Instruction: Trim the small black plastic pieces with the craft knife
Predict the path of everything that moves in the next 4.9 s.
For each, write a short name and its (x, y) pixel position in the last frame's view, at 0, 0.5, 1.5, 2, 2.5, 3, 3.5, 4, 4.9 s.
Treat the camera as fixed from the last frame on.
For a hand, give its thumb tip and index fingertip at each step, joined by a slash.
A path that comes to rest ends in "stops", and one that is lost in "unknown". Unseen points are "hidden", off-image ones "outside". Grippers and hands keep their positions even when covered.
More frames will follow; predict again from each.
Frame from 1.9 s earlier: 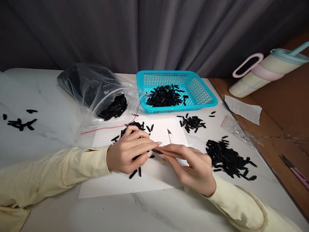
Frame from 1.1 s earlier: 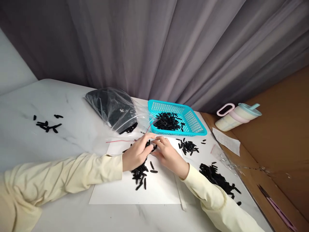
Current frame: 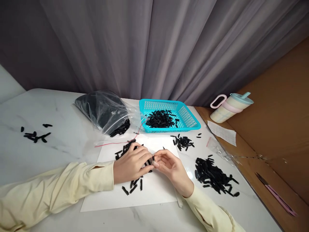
white craft knife: (172, 177) (172, 177) (172, 177) (172, 177) (172, 177) (172, 177) (172, 177) (172, 177) (171, 167)
small black plastic piece: (154, 159) (157, 158) (154, 161) (153, 161) (153, 163) (153, 164) (153, 165) (153, 167) (154, 168)
left hand: (153, 164)/(152, 161) (150, 164)/(156, 155) (150, 161)/(156, 160) (149, 162)/(158, 156) (151, 164)/(153, 162) (151, 165)/(152, 164) (151, 165)/(153, 165) stops
right hand: (154, 163)/(156, 157) (159, 160)/(158, 155) (157, 161)/(154, 160) (158, 162)/(155, 162) (158, 163)/(156, 164) (158, 164)/(156, 166) (157, 165)/(156, 166) (157, 167)/(155, 168) (179, 153)/(172, 152)

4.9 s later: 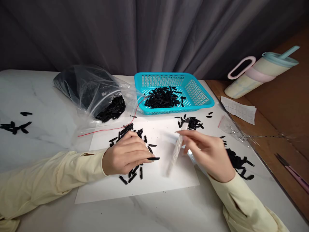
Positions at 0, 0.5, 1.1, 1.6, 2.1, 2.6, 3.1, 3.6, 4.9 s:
white craft knife: (175, 153) (240, 127) (213, 146) (214, 148) (211, 149) (223, 153) (162, 157) stops
right hand: (186, 137)/(177, 137) (207, 120)/(202, 132) (168, 155)/(174, 158) (166, 157)/(170, 161) (166, 156)/(170, 160) (177, 138)/(172, 138) (175, 142)/(169, 130) (162, 155)/(162, 154) (162, 160)/(167, 153)

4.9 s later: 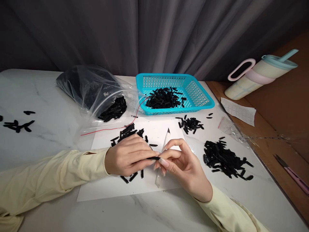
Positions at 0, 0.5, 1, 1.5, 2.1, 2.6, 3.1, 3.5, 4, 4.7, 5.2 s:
small black plastic piece: (154, 158) (155, 158) (156, 157) (157, 157) (158, 155) (158, 158) (158, 158) (156, 157) (156, 159) (154, 151) (152, 153)
left hand: (153, 160)/(160, 156) (150, 159)/(159, 155) (150, 157)/(161, 154) (151, 157)/(161, 152) (152, 154)/(158, 151) (158, 152)/(153, 162) (161, 151)/(155, 165) (161, 150)/(147, 165) (160, 150)/(159, 164) (153, 144)/(157, 153) (154, 144)/(154, 156)
right hand: (163, 159)/(168, 152) (161, 161)/(169, 152) (160, 160)/(167, 151) (162, 160)/(169, 152) (166, 158)/(166, 157) (162, 161)/(167, 152) (163, 154)/(162, 153) (161, 152)/(162, 167) (158, 156)/(165, 187) (174, 138)/(175, 143) (181, 145)/(173, 145)

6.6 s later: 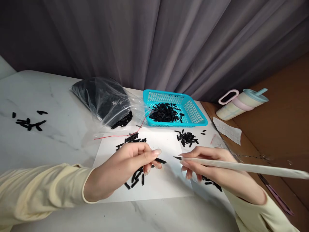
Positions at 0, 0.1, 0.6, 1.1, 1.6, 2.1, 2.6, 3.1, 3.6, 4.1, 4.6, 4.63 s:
white craft knife: (239, 166) (245, 171) (226, 166) (221, 165) (219, 166) (216, 178) (172, 191) (219, 176) (220, 173) (219, 171) (219, 173) (219, 174)
small black plastic piece: (160, 160) (161, 160) (159, 160) (158, 158) (158, 158) (157, 157) stops
left hand: (161, 148)/(151, 165) (162, 147)/(149, 165) (160, 148)/(146, 165) (160, 146)/(152, 164) (159, 145)/(156, 164) (158, 144)/(154, 164) (157, 143)/(149, 160) (158, 141)/(157, 161) stops
right hand: (181, 160)/(183, 166) (186, 163)/(188, 169) (171, 163)/(169, 165) (169, 158)/(172, 172) (167, 158)/(166, 167) (167, 159)/(163, 167) (164, 171)/(152, 165) (167, 157)/(164, 165) (165, 157)/(164, 167) (167, 156)/(168, 168) (165, 155)/(164, 168) (165, 155)/(163, 167)

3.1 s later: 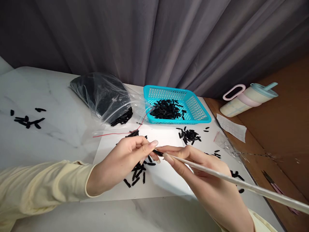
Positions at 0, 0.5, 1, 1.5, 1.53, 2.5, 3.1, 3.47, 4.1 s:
white craft knife: (231, 180) (232, 177) (231, 176) (231, 178) (231, 178) (219, 190) (232, 184) (231, 183) (235, 168)

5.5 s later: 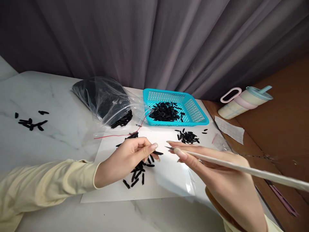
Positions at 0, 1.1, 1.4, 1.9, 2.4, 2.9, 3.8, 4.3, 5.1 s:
white craft knife: (234, 166) (189, 179) (181, 179) stops
small black plastic piece: (158, 153) (157, 156) (157, 157) (163, 157) (167, 162) (167, 162) (167, 162) (167, 166) (166, 168)
left hand: (159, 144)/(151, 158) (156, 161)/(159, 152) (158, 155)/(156, 157) (163, 159)/(163, 160) (161, 160)/(166, 159) (160, 159)/(166, 159) (159, 161)/(167, 160) (159, 165)/(164, 172) (159, 166)/(162, 172)
right hand: (179, 152)/(173, 150) (187, 161)/(176, 147) (181, 156)/(171, 147) (171, 160)/(168, 159) (172, 164)/(172, 161) (171, 163)/(170, 164) (171, 164)/(170, 165) (172, 167)/(169, 167) (171, 168)/(167, 170)

